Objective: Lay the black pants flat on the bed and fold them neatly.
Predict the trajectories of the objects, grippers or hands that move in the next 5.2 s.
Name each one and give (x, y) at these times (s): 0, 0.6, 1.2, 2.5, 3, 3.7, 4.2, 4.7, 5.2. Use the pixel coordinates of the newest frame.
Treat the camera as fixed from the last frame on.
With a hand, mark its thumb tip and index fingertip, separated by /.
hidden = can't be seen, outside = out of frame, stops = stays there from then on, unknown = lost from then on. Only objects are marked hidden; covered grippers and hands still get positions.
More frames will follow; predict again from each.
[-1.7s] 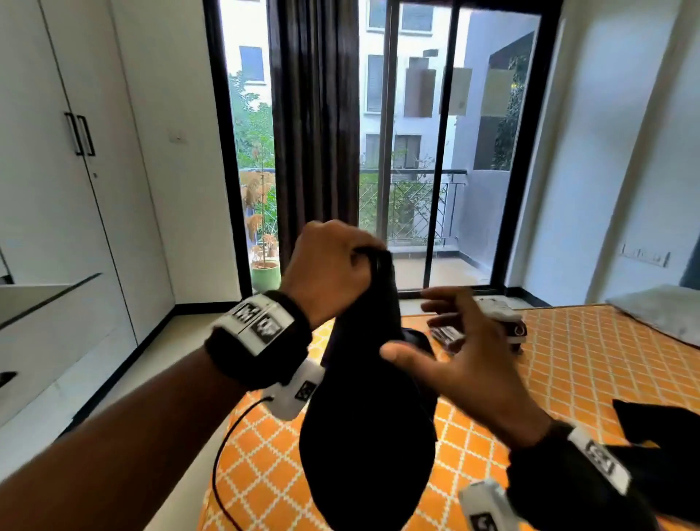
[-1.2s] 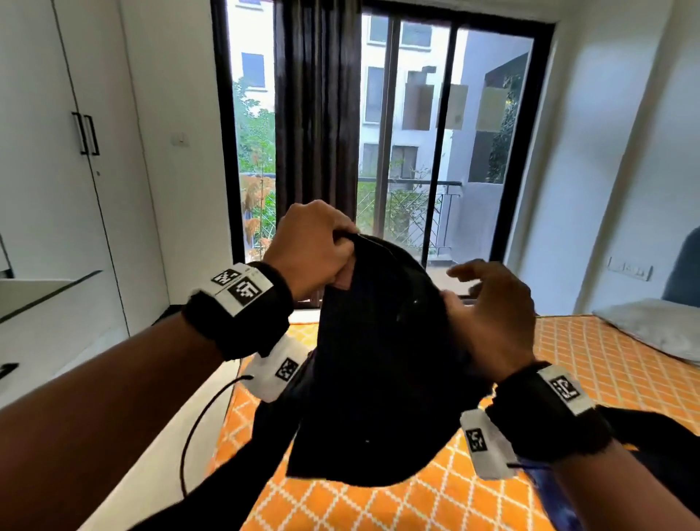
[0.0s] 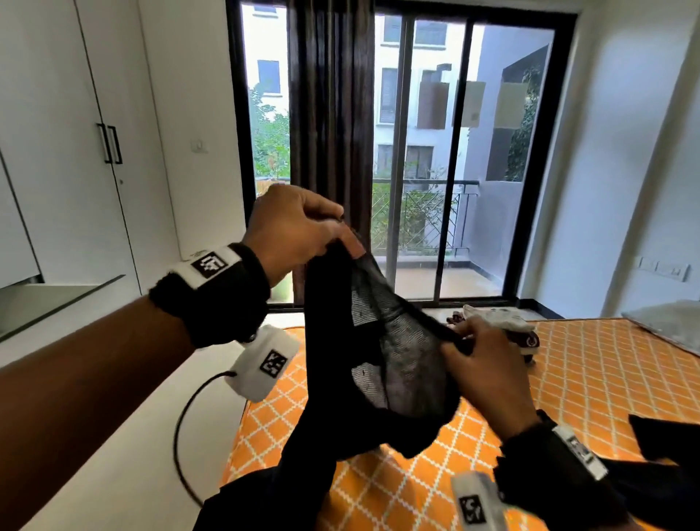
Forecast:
black pants with brown patch: (350, 405) (364, 354) (382, 384) (372, 386) (378, 358) (367, 267) (349, 274) (352, 257) (439, 289)
left hand: (337, 225)/(343, 212) (301, 234)/(281, 237) (307, 240)/(298, 252) (384, 264)/(381, 240) (389, 234)/(374, 207) (406, 33)/outside (368, 34)/outside outside (319, 193)/(305, 185)
right hand: (438, 346)/(448, 343) (492, 310)/(496, 310) (492, 329)/(479, 295) (394, 258)/(393, 270) (408, 260)/(427, 248) (453, 300)/(439, 279) (404, 293)/(404, 288) (409, 292)/(404, 304) (534, 258)/(539, 270)

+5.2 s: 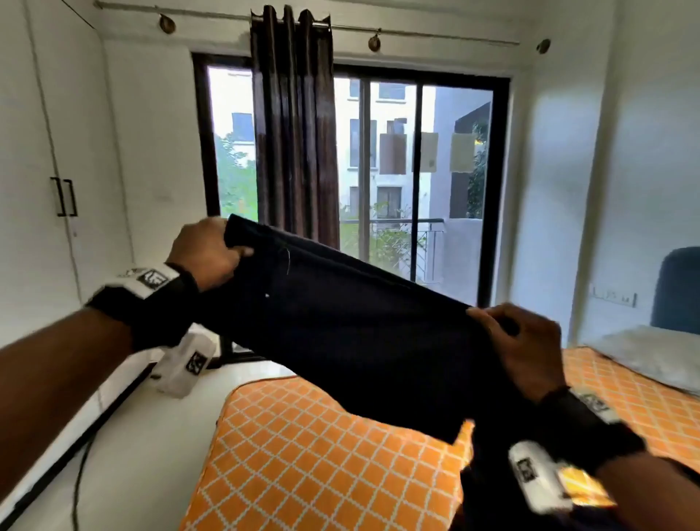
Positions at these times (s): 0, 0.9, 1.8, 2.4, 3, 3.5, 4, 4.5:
black pants with brown patch: (383, 345) (379, 503) (350, 519) (347, 514) (351, 516) (342, 514) (324, 524) (322, 528)
left hand: (258, 253)/(244, 244) (263, 528)/(243, 525) outside/(258, 494) outside/(255, 491) outside/(221, 491) (190, 528)/(167, 527) (221, 519)/(203, 482) outside/(264, 496)
right hand: (472, 309)/(479, 319) outside/(339, 497) outside/(330, 488) outside/(311, 494) (295, 528)/(338, 494) outside/(331, 497) outside/(258, 514) (395, 521)/(416, 486)

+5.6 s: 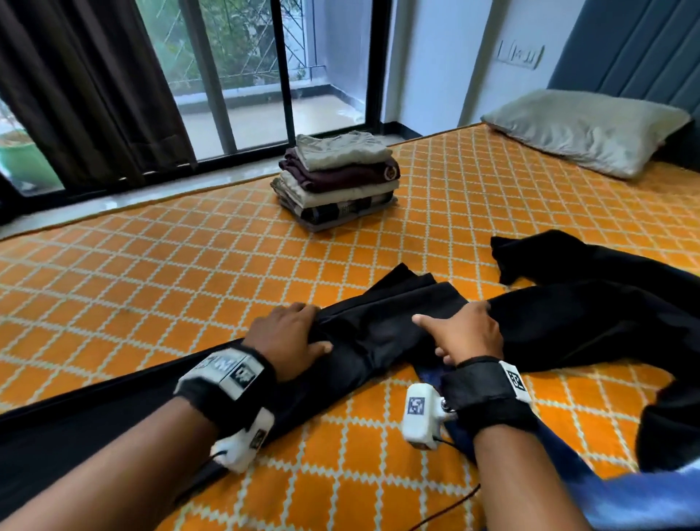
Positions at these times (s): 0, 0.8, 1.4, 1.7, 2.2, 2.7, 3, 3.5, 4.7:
black pants with brown patch: (186, 400) (272, 393) (283, 382) (306, 372) (263, 347) (272, 352) (248, 366) (229, 377) (103, 446)
left hand: (331, 343)/(318, 312) (368, 301)/(349, 315) (372, 301)/(363, 288) (388, 280)/(389, 262) (422, 328)/(420, 318) (437, 298)/(444, 297) (398, 313)/(420, 308) (376, 347)/(405, 311) (273, 360)/(232, 317)
right hand: (407, 314)/(458, 317) (446, 295)/(459, 291) (451, 301)/(458, 305) (469, 309)/(471, 308) (444, 299)/(451, 316) (468, 255)/(458, 272) (425, 287)/(423, 295) (452, 283)/(422, 303) (323, 340)/(350, 343)

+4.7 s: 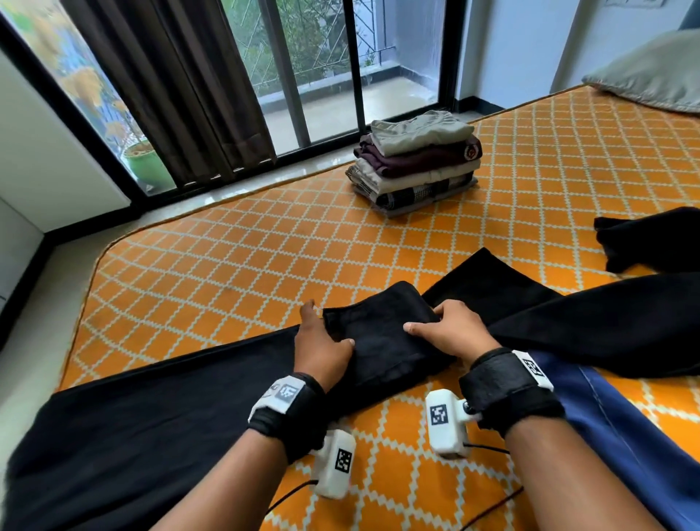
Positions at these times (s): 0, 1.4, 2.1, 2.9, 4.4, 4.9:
black pants with brown patch: (219, 400) (220, 406) (264, 394) (240, 400) (304, 405) (319, 380)
left hand: (353, 340)/(315, 299) (344, 349)/(308, 292) (431, 352)/(414, 309) (331, 364)/(294, 343) (296, 366)/(268, 345) (326, 392)/(312, 381)
right hand: (401, 324)/(427, 328) (393, 333)/(415, 300) (505, 279)/(516, 272) (388, 337)/(425, 336) (361, 361)/(399, 357) (364, 358)/(369, 347)

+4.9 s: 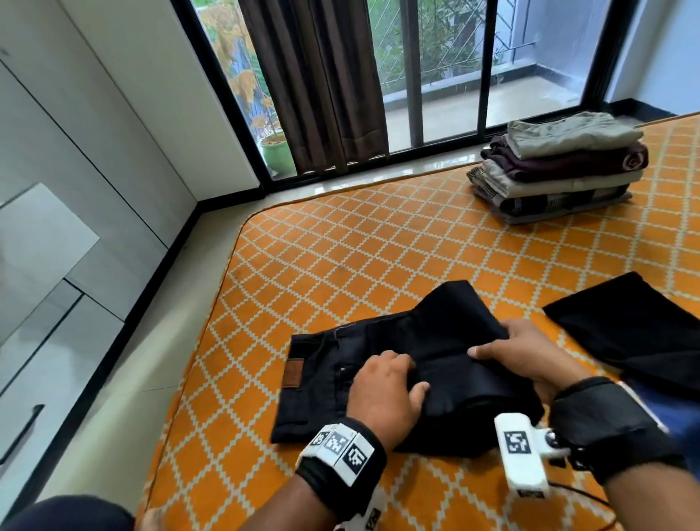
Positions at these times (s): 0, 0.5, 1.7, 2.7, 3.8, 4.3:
black pants with brown patch: (421, 367) (394, 372) (356, 384) (339, 387) (401, 217) (411, 219)
black pants with red label: (645, 334) (645, 334) (645, 334) (645, 334) (645, 334) outside
left hand: (429, 379)/(415, 366) (376, 335)/(364, 311) (355, 482)/(368, 366) (333, 410)/(317, 362) (403, 261)/(373, 216) (423, 400)/(406, 332)
right hand: (470, 357)/(477, 349) (404, 314)/(405, 310) (391, 389)/(422, 345) (370, 396)/(391, 384) (429, 230)/(449, 227) (620, 374)/(663, 346)

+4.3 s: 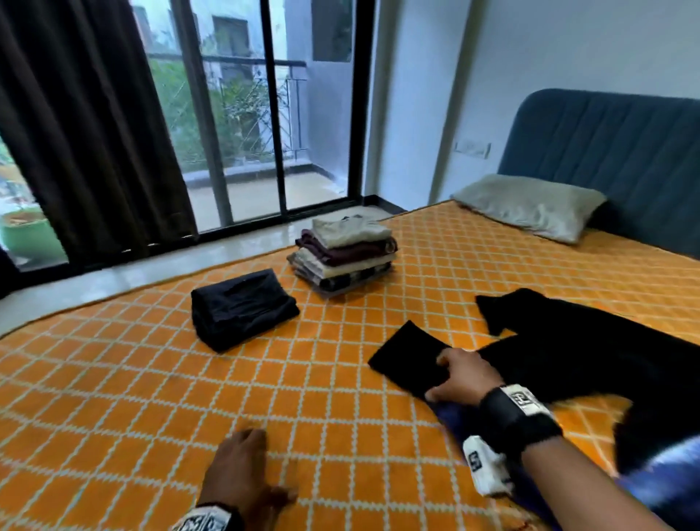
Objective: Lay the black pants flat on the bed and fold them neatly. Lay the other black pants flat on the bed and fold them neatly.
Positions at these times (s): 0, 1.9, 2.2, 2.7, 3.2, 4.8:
black pants with red label: (596, 356) (643, 440) (483, 481) (325, 480) (349, 510) hidden
left hand: (301, 492)/(267, 426) outside/(158, 463) (329, 526)/(281, 409) outside/(71, 518) outside/(253, 476) unknown
right hand: (424, 399)/(437, 369) (506, 305)/(509, 276) (304, 488)/(266, 438) (334, 510)/(327, 455) (270, 484)/(254, 452) unknown

